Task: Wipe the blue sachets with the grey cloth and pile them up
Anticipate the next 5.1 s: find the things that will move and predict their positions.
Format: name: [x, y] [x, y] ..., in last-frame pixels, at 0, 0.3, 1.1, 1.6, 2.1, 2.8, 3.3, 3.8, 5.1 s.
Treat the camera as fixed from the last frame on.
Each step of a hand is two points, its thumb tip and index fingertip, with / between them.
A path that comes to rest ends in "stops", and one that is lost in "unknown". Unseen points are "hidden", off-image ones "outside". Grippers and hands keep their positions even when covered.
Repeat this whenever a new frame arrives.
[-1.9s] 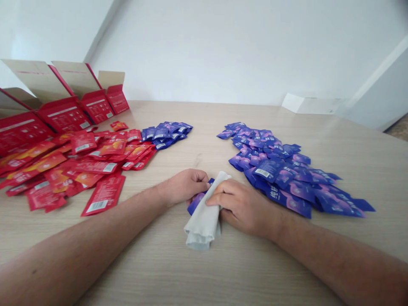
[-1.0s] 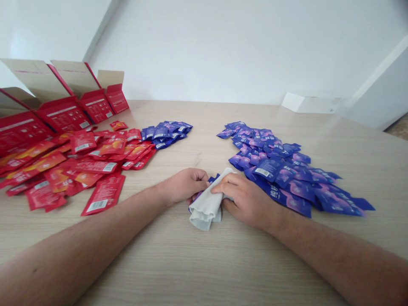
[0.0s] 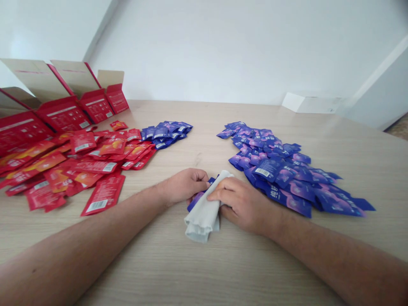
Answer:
grey cloth: [206, 209] [204, 216] [207, 205] [205, 215] [206, 213] [204, 220] [208, 203] [205, 217] [209, 204]

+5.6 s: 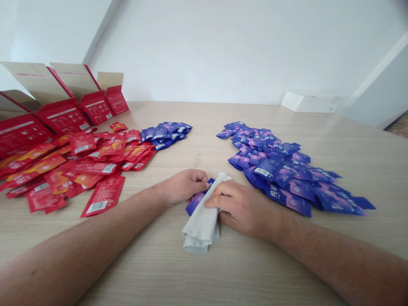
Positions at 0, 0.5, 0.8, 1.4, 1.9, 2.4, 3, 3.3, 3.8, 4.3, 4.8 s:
grey cloth: [203, 217] [208, 201] [206, 202] [205, 225] [219, 175] [220, 174] [219, 175] [217, 178] [200, 221] [198, 228] [205, 207]
blue sachet: [198, 201] [198, 196] [198, 196] [198, 202] [192, 194] [196, 216] [202, 217] [203, 214] [192, 208] [193, 207] [201, 194]
left hand: [211, 188]/[205, 191] [212, 187]/[205, 190] [212, 187]/[206, 190] [211, 187]/[205, 191] [201, 181]/[193, 184] [214, 195]/[204, 198] [210, 214]/[207, 199] [210, 197]/[206, 203] [208, 194]/[203, 200] stops
right hand: [220, 207]/[207, 204] [223, 201]/[210, 197] [222, 201]/[210, 197] [220, 212]/[208, 211] [228, 180]/[225, 174] [230, 177]/[227, 171] [229, 178]/[226, 174] [228, 180]/[224, 174] [213, 211]/[202, 210] [212, 216]/[202, 215] [216, 207]/[204, 204]

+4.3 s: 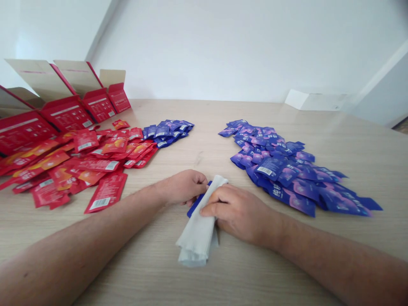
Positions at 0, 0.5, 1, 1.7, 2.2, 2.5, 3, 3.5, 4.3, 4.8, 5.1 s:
grey cloth: [200, 226] [208, 205] [201, 221] [205, 212] [201, 225] [202, 220] [202, 222] [208, 208] [205, 214] [202, 222] [201, 223]
blue sachet: [196, 205] [203, 192] [197, 204] [199, 198] [196, 205] [196, 205] [196, 205] [202, 194] [200, 199] [197, 204] [197, 204]
right hand: [215, 214]/[204, 213] [219, 205]/[206, 203] [218, 210]/[205, 208] [220, 207]/[207, 205] [218, 214]/[206, 212] [219, 211]/[206, 209] [218, 213]/[206, 211] [221, 207]/[208, 204] [220, 207]/[208, 204] [219, 212]/[206, 210] [219, 213]/[206, 210]

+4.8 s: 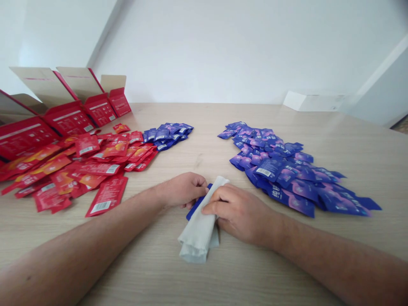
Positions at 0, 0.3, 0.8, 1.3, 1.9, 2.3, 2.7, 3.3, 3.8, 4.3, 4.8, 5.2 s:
grey cloth: [201, 224] [200, 224] [204, 213] [204, 213] [204, 211] [206, 208] [205, 211] [203, 215] [205, 210] [201, 222] [207, 208] [205, 212]
blue sachet: [196, 207] [195, 207] [199, 201] [200, 199] [202, 196] [203, 193] [202, 196] [198, 202] [202, 197] [196, 206] [203, 195] [201, 199]
right hand: [217, 214]/[205, 212] [217, 215]/[205, 212] [219, 210]/[206, 206] [219, 208]/[206, 204] [219, 209]/[206, 205] [219, 206]/[207, 202] [220, 207]/[207, 203] [219, 210]/[206, 206] [220, 208]/[207, 204] [218, 212]/[206, 209] [220, 207]/[207, 203] [220, 209]/[207, 205]

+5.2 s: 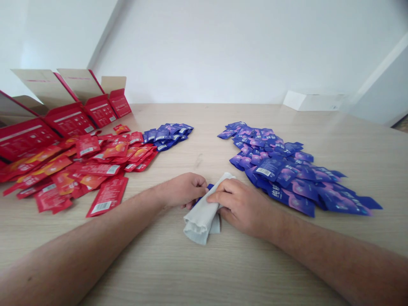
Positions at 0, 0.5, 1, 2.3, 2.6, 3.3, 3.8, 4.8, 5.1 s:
grey cloth: [205, 212] [200, 223] [205, 209] [214, 197] [219, 198] [230, 192] [229, 190] [217, 197] [214, 204]
blue sachet: [200, 199] [195, 206] [204, 194] hidden hidden hidden hidden hidden hidden
blue sachet: [226, 134] [226, 134] [226, 134] [226, 134] [226, 134] [236, 130] [233, 129] [201, 189] [196, 198]
right hand: [219, 209]/[206, 204] [218, 213]/[205, 209] [219, 208]/[206, 203] [232, 189]/[220, 184] [234, 191]/[224, 185] [242, 186]/[232, 181] [241, 184]/[233, 180] [234, 191]/[222, 185] [230, 196]/[214, 192]

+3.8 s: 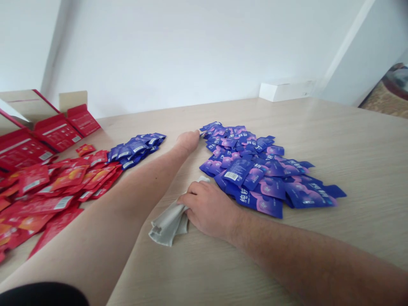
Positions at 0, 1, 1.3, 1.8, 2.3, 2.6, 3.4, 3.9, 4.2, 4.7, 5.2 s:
grey cloth: [171, 219] [149, 236] [142, 247] [146, 233] [136, 252] [131, 264] [135, 256] [141, 242] [143, 239] [136, 260] [134, 260]
blue sachet: [203, 134] [160, 213] [156, 224] [173, 201] [165, 218] [164, 221] [164, 220] [170, 208] [171, 206] [165, 220] [164, 220]
left hand: [196, 138]/[196, 137] [152, 222]/[154, 222] [152, 224]/[153, 228] [153, 217]/[150, 222] stops
right hand: [187, 209]/[180, 204] [173, 223]/[156, 219] [165, 231]/[142, 232] [164, 223]/[147, 222] [156, 238]/[137, 241] [154, 242]/[135, 246] [156, 242]/[137, 244] [158, 235]/[139, 236] [160, 236]/[142, 236] [157, 241]/[138, 244] [155, 244]/[137, 246]

